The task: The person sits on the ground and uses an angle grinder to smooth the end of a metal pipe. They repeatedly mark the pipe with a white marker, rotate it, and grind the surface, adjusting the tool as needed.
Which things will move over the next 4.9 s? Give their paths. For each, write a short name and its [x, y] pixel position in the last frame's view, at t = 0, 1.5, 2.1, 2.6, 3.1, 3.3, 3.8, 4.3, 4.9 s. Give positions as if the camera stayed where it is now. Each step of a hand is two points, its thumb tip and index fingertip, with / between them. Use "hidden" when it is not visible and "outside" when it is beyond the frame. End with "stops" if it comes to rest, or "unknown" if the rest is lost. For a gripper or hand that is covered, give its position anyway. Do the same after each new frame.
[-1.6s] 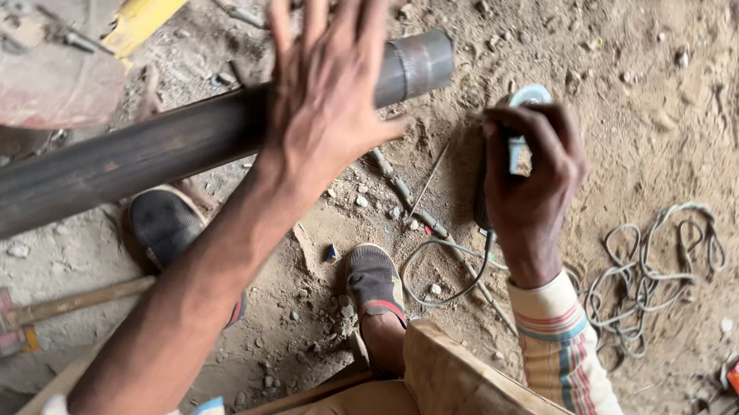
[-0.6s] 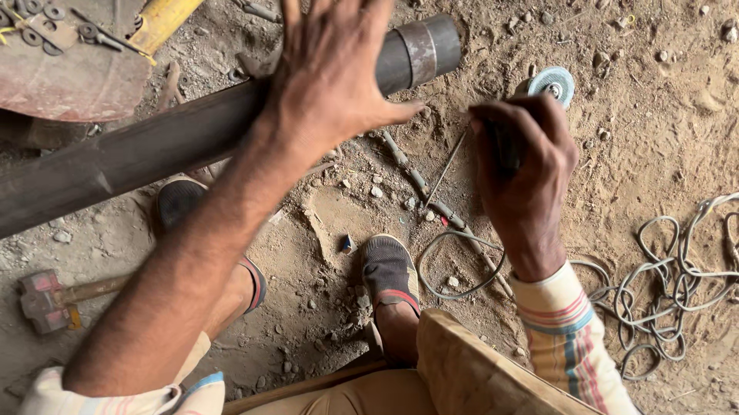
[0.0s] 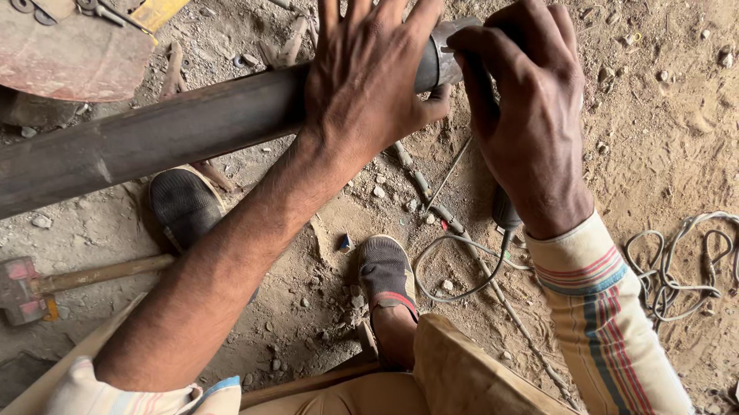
long dark metal pipe: [225, 116] [239, 116] [234, 117] [253, 115] [255, 114] [255, 114] [225, 119] stops
thin white marker: [448, 50] [512, 126] [499, 146] [495, 149] [494, 149] [493, 151] [477, 70] [433, 46] [437, 82]
left hand: [446, 88]/outside [389, 96]/[387, 19] [430, 101]/[426, 13] [438, 83]/[437, 25] [437, 83]/[436, 23] [436, 87]/[435, 22] [442, 86]/[427, 12] [449, 88]/outside [448, 62]/outside
right hand: [470, 56]/[463, 51] [520, 131]/[524, 123] [510, 158]/[511, 145] [507, 161]/[508, 147] [500, 161]/[505, 148] [501, 163]/[504, 150] [491, 81]/[494, 76] [453, 52]/[447, 39] [458, 93]/[453, 87]

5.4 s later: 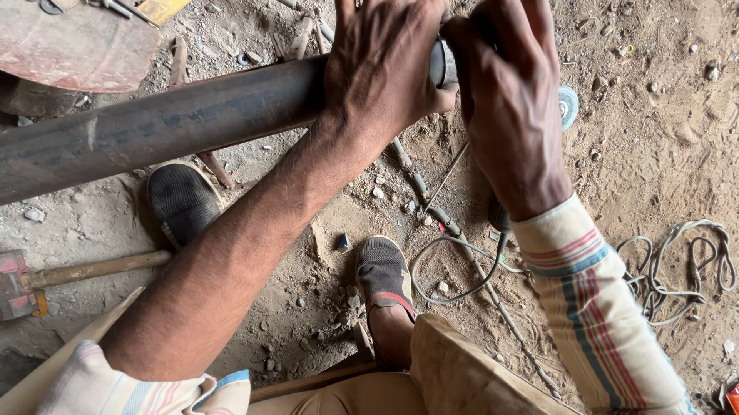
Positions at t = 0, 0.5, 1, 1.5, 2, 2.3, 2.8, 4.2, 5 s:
long dark metal pipe: [231, 108] [231, 109] [233, 108] [274, 112] [242, 111] [235, 109] [239, 111] [225, 115] [227, 114]
thin white marker: [483, 85] [519, 91] [489, 167] [487, 163] [496, 126] [500, 94] [494, 80] [429, 38] [435, 55]
left hand: [451, 87]/outside [450, 95]/outside [378, 75]/[391, 18] [387, 121]/[371, 92] [453, 96]/outside [442, 86]/[427, 10] [443, 88]/[426, 18] [451, 90]/[426, 11] [456, 93]/outside
right hand: [463, 38]/[453, 31] [526, 91]/[527, 96] [497, 175]/[501, 165] [494, 174]/[498, 162] [504, 137]/[507, 127] [518, 104]/[513, 97] [513, 89]/[508, 84] [456, 45]/[441, 32] [452, 56]/[448, 53]

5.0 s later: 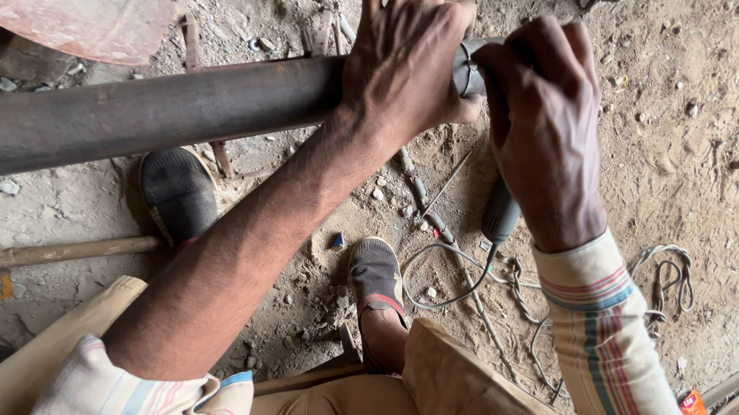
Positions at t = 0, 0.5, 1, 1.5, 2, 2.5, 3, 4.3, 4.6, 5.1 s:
long dark metal pipe: [242, 99] [249, 98] [251, 98] [253, 97] [260, 103] [266, 100] [271, 100] [267, 98] [232, 99] [281, 103]
rusty metal ring band: [473, 69] [475, 64] [464, 68] [452, 72] [441, 76] [445, 76] [448, 76] [436, 74] [431, 74] [439, 74]
thin white marker: [471, 63] [467, 92] [455, 107] [493, 169] [496, 169] [494, 171] [493, 171] [495, 173] [493, 170] [484, 167]
right hand: [488, 66]/[484, 63] [477, 109]/[480, 98] [465, 118]/[469, 108] [500, 180]/[507, 168] [500, 180]/[506, 171] [498, 183]/[505, 172] [497, 184]/[503, 174] [498, 184]/[505, 174] [497, 183]/[503, 172] [489, 179]/[495, 169]

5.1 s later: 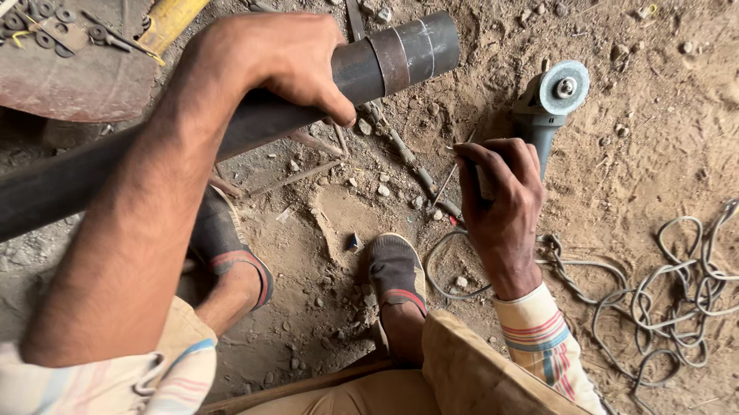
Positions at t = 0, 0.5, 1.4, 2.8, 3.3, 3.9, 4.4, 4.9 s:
long dark metal pipe: [242, 124] [219, 125] [222, 123] [224, 122] stops
thin white marker: [451, 146] [445, 141] [429, 50] [439, 125] [407, 134] [402, 136] [403, 146] [422, 130]
left hand: [338, 120]/[322, 86] [392, 98]/[379, 19] [384, 93]/[378, 32] [386, 92]/[372, 17] [388, 94]/[374, 19] [384, 99]/[375, 18] [383, 93]/[373, 21] [385, 93]/[374, 15]
right hand: [461, 158]/[463, 147] [456, 154]/[454, 140] [441, 55]/[441, 53] [450, 133]/[449, 123] [412, 137]/[420, 130] [408, 143]/[414, 135] [409, 151]/[414, 140] [438, 135]/[441, 125]

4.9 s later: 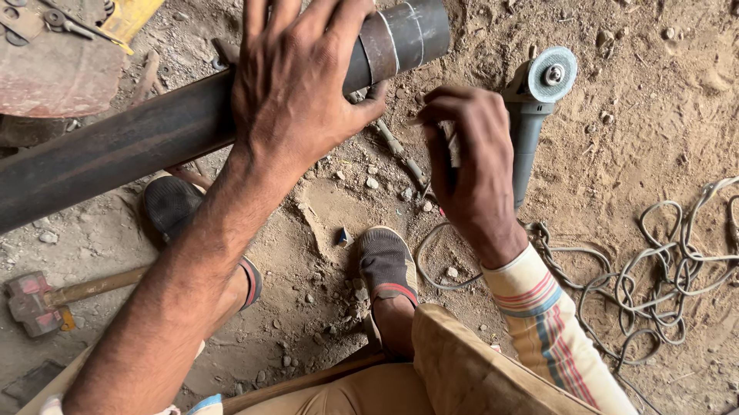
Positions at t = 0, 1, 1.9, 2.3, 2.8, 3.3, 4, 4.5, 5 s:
long dark metal pipe: [208, 113] [207, 113] [206, 113] [205, 113] [206, 114] [197, 118] [187, 122] [171, 127] [168, 128]
thin white marker: [415, 121] [378, 137] [402, 159] [407, 164] [407, 165] [425, 153] [451, 95] [377, 41] [345, 35]
left hand: [375, 83]/outside [379, 94]/[364, 3] [374, 77]/outside [375, 76]/[357, 2] [378, 79]/[357, 11] [375, 83]/[354, 17] [381, 80]/[357, 10] [381, 81]/[353, 3] [383, 85]/[343, 13]
right hand: [431, 126]/[434, 116] [385, 134]/[398, 124] [406, 156]/[409, 149] [410, 160]/[414, 155] [413, 160]/[416, 156] [430, 152]/[434, 145] [451, 103]/[457, 89] [394, 38]/[394, 36] [355, 32]/[358, 28]

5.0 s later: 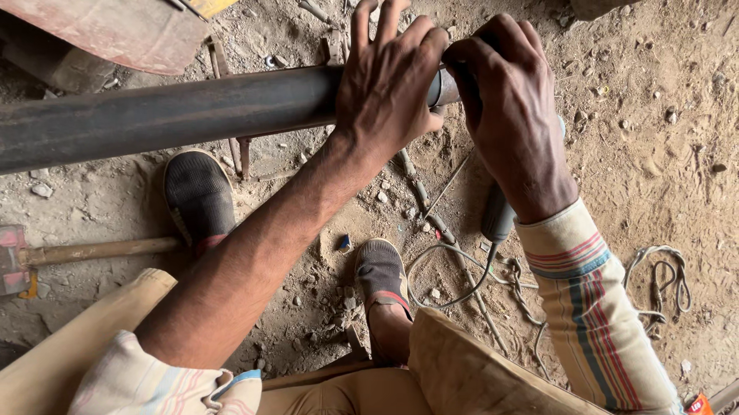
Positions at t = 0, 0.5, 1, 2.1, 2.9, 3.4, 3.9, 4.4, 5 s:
thin white marker: [442, 63] [444, 70] [440, 103] [442, 70] [441, 89] [440, 101] [433, 110] [468, 145] [461, 163]
left hand: [436, 110]/[427, 47] [437, 107]/[429, 47] [435, 112]/[433, 40] [442, 114]/[435, 27] [440, 113]/[432, 13] [442, 112]/[438, 9] [425, 94]/[439, 17] [400, 109]/[396, 33] [384, 122]/[374, 76]
right hand: [453, 63]/[453, 60] [452, 74]/[453, 71] [447, 110]/[450, 102] [451, 78]/[451, 76] [450, 61]/[451, 60] [449, 112]/[450, 107] [441, 122]/[443, 112] [471, 152]/[473, 146] [467, 171]/[468, 164]

